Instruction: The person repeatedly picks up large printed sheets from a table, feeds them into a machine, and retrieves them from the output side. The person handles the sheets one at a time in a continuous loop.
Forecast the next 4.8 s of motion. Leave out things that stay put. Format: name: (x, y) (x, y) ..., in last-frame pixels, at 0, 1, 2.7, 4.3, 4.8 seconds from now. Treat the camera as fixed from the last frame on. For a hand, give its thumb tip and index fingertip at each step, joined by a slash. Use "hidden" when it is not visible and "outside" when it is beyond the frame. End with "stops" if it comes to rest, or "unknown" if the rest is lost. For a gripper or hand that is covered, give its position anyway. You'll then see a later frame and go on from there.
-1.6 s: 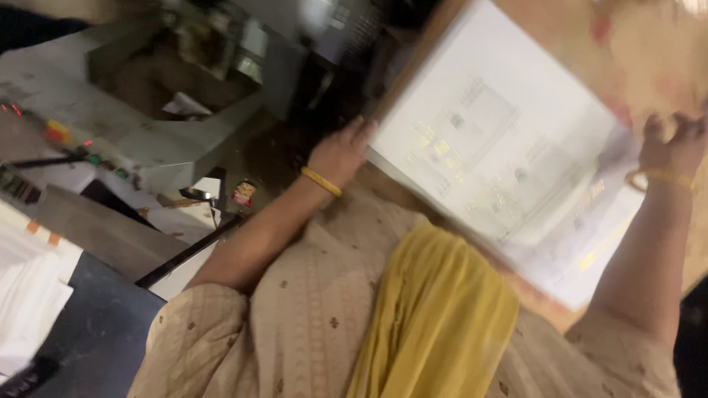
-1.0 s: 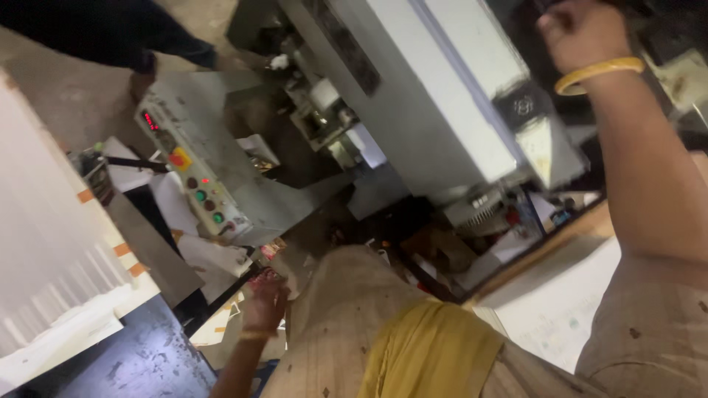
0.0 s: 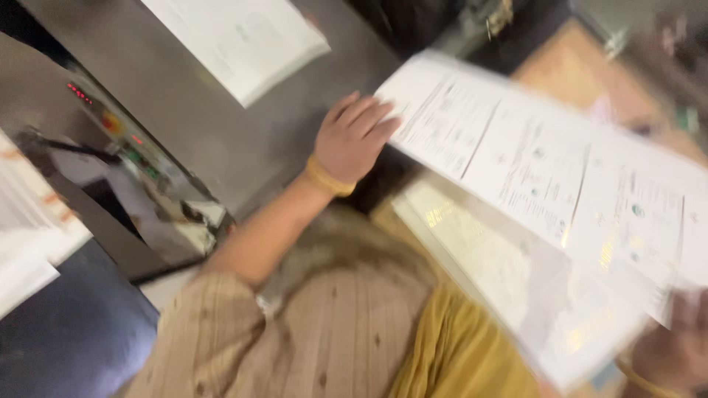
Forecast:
large printed sheet: (548, 177) (487, 222) (487, 222) hidden hidden
large printed sheet: (238, 39) hidden (519, 217) (516, 248) (516, 248)
large printed sheet: hidden hidden (309, 23) hidden (471, 21)
left hand: (380, 127)/(392, 118) (325, 188)/(330, 165) (405, 126)/(430, 114) (246, 241)/(247, 234) (295, 192)/(302, 179)

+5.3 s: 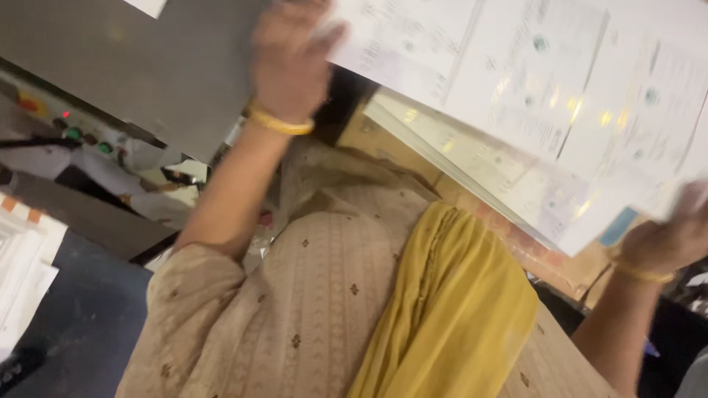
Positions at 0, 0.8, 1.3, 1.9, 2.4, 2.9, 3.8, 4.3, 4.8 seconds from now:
large printed sheet: (531, 77) (519, 156) (547, 175) (547, 175) (547, 175) hidden hidden hidden hidden
large printed sheet: (147, 7) hidden hidden hidden outside (569, 118) (566, 160) stops
left hand: (320, 58)/(338, 35) (370, 120)/(388, 89) (271, 139)/(270, 128) (293, 180)/(295, 172) outside (437, 112)/(451, 76) (333, 119)/(329, 102) (288, 176)/(287, 166) (325, 82)/(328, 61)
right hand: (645, 232)/(705, 216) (574, 222)/(614, 216) (520, 25)/outside outside outside (577, 232)/(609, 221) (523, 113)/(532, 84) unknown

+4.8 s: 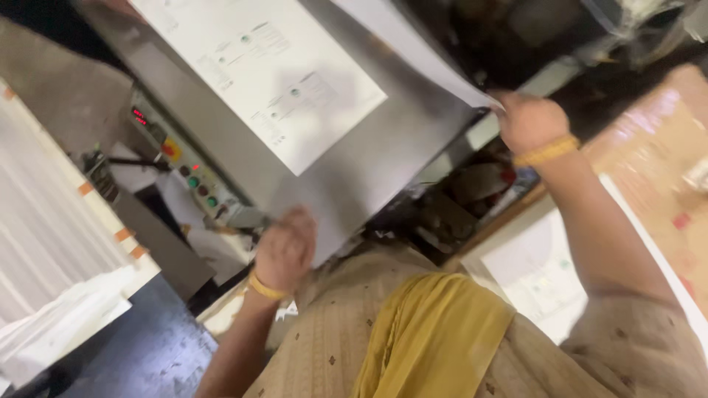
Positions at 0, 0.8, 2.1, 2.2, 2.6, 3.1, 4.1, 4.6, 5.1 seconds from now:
large printed sheet: (415, 50) (544, 208) (545, 266) (545, 266) (545, 266) (545, 266) hidden hidden hidden
large printed sheet: (265, 66) hidden hidden outside (446, 18) (593, 202) (581, 244) stops
large printed sheet: hidden hidden hidden hidden (288, 66) (288, 66) hidden hidden outside
left hand: (306, 234)/(307, 222) (413, 206)/(423, 183) (288, 248)/(286, 236) (297, 250)/(295, 239) (325, 215)/(325, 206) (408, 164)/(431, 139) (390, 181)/(394, 163) (321, 226)/(319, 219) (365, 217)/(369, 204)
right hand: (495, 112)/(493, 96) (578, 313)/(613, 305) unknown

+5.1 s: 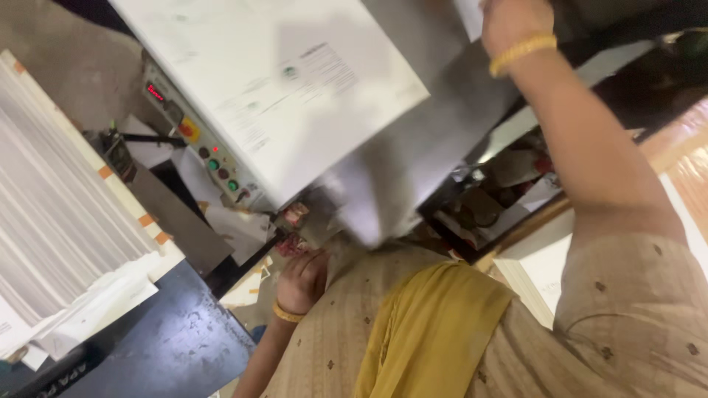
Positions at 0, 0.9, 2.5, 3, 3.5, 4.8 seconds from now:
large printed sheet: (469, 17) (585, 236) (544, 251) (544, 251) hidden hidden
large printed sheet: (277, 77) (277, 77) hidden (473, 103) (563, 230) (539, 260)
left hand: (321, 264)/(324, 253) (433, 219)/(454, 193) (290, 233)/(291, 223) (256, 135)/(202, 106) (419, 210)/(440, 184) (279, 244)/(278, 240)
right hand: (489, 21)/(494, 26) (608, 328)/(645, 314) outside outside (575, 339)/(608, 337) unknown

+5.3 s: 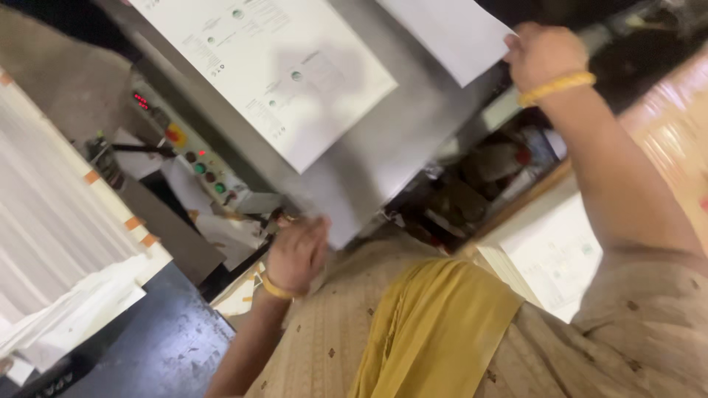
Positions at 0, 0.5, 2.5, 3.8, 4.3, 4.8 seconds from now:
large printed sheet: (448, 33) (585, 284) (612, 246) hidden hidden hidden
large printed sheet: (271, 66) (271, 66) hidden (623, 232) (636, 265) (636, 265)
left hand: (324, 237)/(326, 220) (393, 198)/(417, 187) (370, 231)/(373, 219) (460, 182)/(479, 162) (402, 199)/(405, 178) (329, 241)/(328, 231)
right hand: (507, 41)/(518, 49) (707, 373)/outside unknown

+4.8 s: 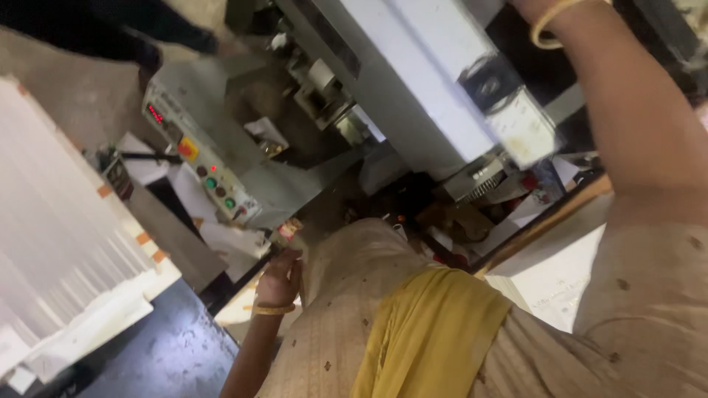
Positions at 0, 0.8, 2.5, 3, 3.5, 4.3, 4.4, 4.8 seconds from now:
large printed sheet: hidden (488, 144) (562, 267) (562, 267) (562, 267) hidden hidden hidden
large printed sheet: hidden (211, 126) hidden hidden (627, 221) (580, 215) (576, 216) (581, 253)
left hand: (298, 261)/(297, 252) (296, 177)/(257, 151) (301, 244)/(299, 234) (339, 228)/(339, 215) (435, 180)/(440, 160) (432, 190)/(448, 162) (432, 194)/(448, 165) (370, 216)/(367, 191)
right hand: outside/(526, 5) outside unknown

